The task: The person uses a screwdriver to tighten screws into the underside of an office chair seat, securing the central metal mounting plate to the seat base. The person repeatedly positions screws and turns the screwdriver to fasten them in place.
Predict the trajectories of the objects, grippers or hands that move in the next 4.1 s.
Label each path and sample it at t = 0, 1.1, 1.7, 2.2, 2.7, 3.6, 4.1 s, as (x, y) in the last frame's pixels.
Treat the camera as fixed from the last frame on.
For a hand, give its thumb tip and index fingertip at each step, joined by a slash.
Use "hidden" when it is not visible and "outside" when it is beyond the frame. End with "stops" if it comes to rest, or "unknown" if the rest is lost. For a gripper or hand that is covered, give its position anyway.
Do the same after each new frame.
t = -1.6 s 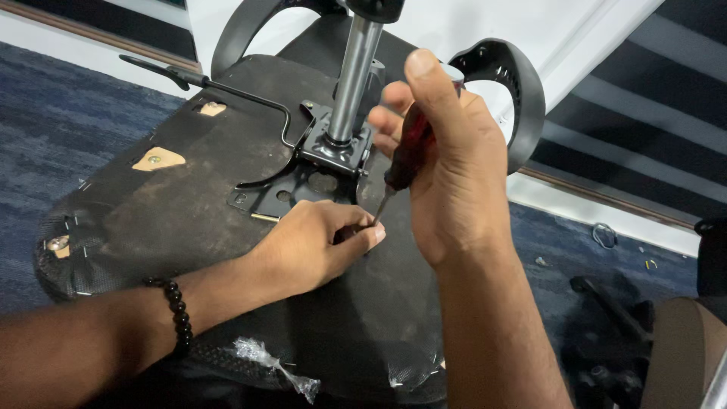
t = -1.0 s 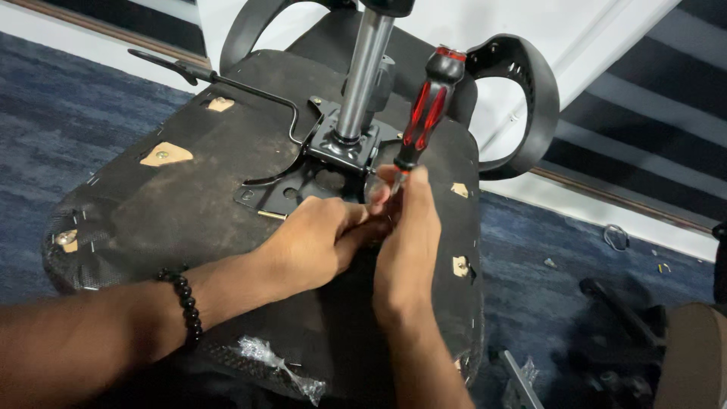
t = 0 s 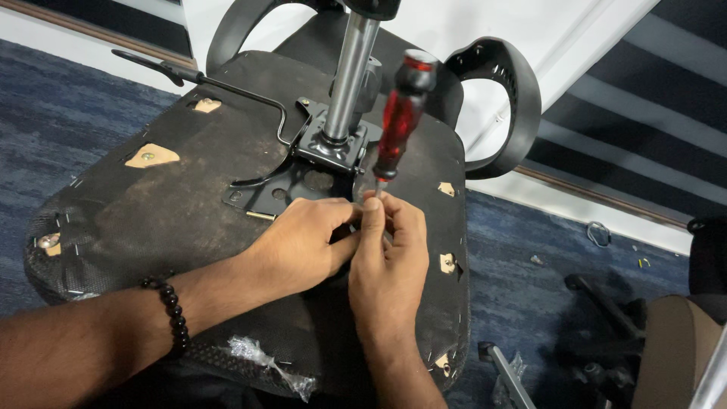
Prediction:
red and black screwdriver: (390, 155) (405, 159) (411, 167) (411, 167) (410, 163) (404, 160) (407, 169)
right hand: (372, 202)/(372, 195) (380, 202)/(373, 188) (372, 205)/(377, 215) (376, 206)/(368, 201) (378, 206)/(379, 201) (376, 207)/(375, 198) (372, 205)/(378, 217)

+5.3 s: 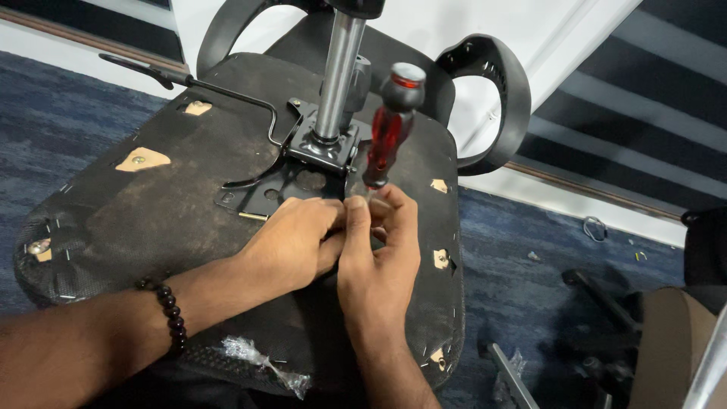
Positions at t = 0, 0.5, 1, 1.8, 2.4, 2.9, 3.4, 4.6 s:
red and black screwdriver: (381, 161) (385, 161) (393, 159) (402, 165) (393, 164) (372, 167) (399, 169) (375, 165)
left hand: (355, 233)/(357, 227) (358, 237)/(359, 226) (354, 233)/(354, 226) (357, 240)/(358, 230) (349, 241)/(349, 232) (356, 241)/(358, 231) (356, 244)/(361, 230) (355, 244)/(341, 234)
right hand: (357, 203)/(369, 191) (360, 202)/(363, 203) (372, 202)/(364, 188) (374, 201)/(366, 193) (366, 203)/(363, 194) (354, 205)/(357, 211) (371, 208)/(366, 196) (356, 207)/(362, 210)

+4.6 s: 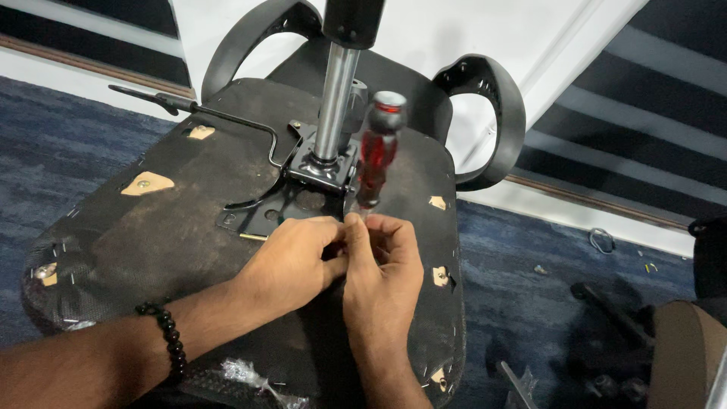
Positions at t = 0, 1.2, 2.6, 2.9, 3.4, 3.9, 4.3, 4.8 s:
red and black screwdriver: (370, 180) (396, 181) (383, 185) (389, 184) (389, 184) (400, 185) (351, 188) (369, 179)
left hand: (353, 257)/(340, 248) (355, 256)/(359, 246) (358, 256)/(353, 250) (355, 259)/(360, 254) (358, 256)/(350, 258) (356, 260)/(358, 243) (348, 268)/(350, 251) (359, 263)/(354, 250)
right hand: (353, 221)/(359, 224) (370, 223)/(361, 213) (360, 223)/(364, 228) (369, 224)/(362, 213) (364, 223)/(367, 232) (372, 223)/(369, 216) (341, 226)/(346, 225) (359, 224)/(358, 219)

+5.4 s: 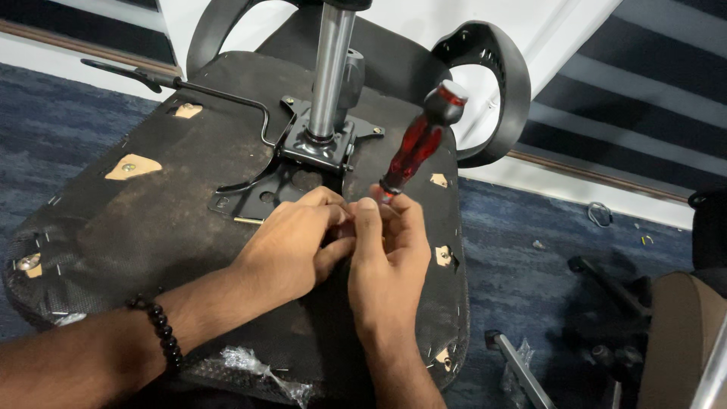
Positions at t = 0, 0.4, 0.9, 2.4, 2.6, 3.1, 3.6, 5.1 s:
right hand: (370, 207)/(372, 196) (372, 200)/(372, 205) (375, 202)/(376, 185) (375, 200)/(376, 196) (371, 201)/(373, 207) (367, 201)/(372, 208) (369, 205)/(367, 195) (366, 202)/(373, 215)

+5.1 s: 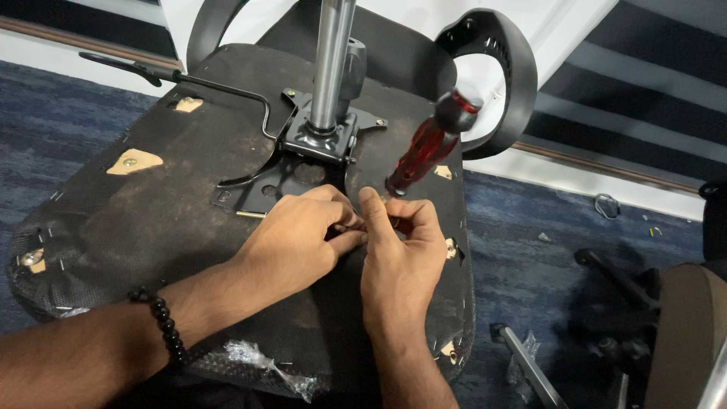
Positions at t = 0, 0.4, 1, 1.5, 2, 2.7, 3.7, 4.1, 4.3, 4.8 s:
red and black screwdriver: (409, 169) (415, 169) (387, 154) (386, 159) (404, 165) (439, 207) (382, 152) (376, 172) (391, 158) (417, 107)
left hand: (358, 238)/(351, 229) (359, 240)/(357, 229) (360, 238)/(350, 234) (359, 238)/(342, 239) (361, 239)/(355, 234) (365, 235)/(361, 238) (362, 238)/(347, 245) (361, 240)/(343, 246) (360, 241)/(346, 243) (362, 245)/(344, 240)
right hand: (371, 196)/(377, 209) (383, 200)/(374, 186) (370, 198)/(370, 190) (362, 197)/(367, 206) (365, 195)/(371, 220) (494, 189)/(438, 206) (414, 19)/(375, 33) (364, 24)/(389, 128) (409, 12)/(411, 103) (479, 56)/(410, 103)

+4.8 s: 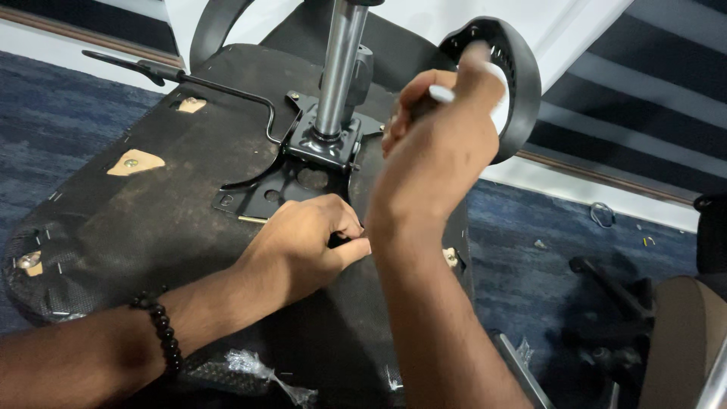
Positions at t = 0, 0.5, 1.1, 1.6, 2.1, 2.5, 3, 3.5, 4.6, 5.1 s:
red and black screwdriver: (423, 114) (397, 169) (391, 175) (399, 118) (383, 162) (386, 170) (378, 180) (410, 149) (436, 171) (437, 171)
left hand: (362, 250)/(344, 244) (367, 238)/(372, 231) (370, 241)/(371, 234) (368, 231)/(369, 229) (369, 230)/(368, 231) (371, 237)/(365, 236) (367, 234)/(361, 237) (361, 250)/(360, 228) (304, 255)/(283, 227) (297, 248)/(297, 245)
right hand: (487, 65)/(415, 110) (438, 64)/(357, 53) (433, 62)/(381, 109) (451, 69)/(400, 92) (404, 46)/(390, 80) (394, 84)/(339, 141) (419, 60)/(405, 117) (388, 98)/(370, 159) (416, 167)/(396, 178) (420, 166)/(394, 184)

